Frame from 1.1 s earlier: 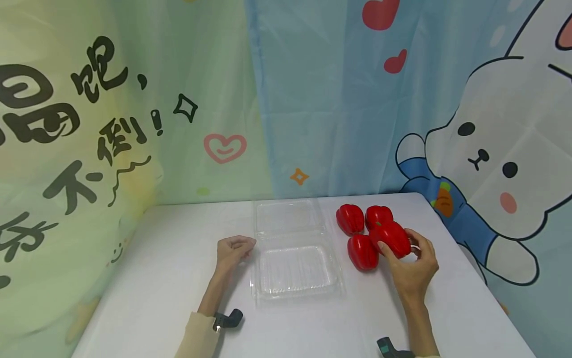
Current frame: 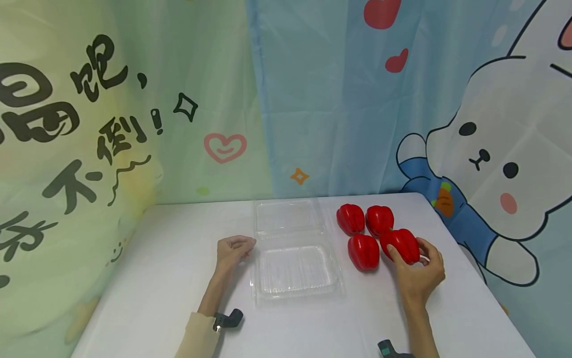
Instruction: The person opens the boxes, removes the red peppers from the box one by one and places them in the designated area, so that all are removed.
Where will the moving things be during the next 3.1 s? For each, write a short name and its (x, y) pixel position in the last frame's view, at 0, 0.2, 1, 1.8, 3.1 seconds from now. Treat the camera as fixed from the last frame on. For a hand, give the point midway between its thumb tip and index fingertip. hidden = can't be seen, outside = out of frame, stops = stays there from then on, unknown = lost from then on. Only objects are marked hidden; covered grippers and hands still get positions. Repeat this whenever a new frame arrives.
red bell pepper: (399, 246) (401, 247) (398, 253) stops
right hand: (409, 237) (410, 239) (408, 245) (407, 247) (406, 250)

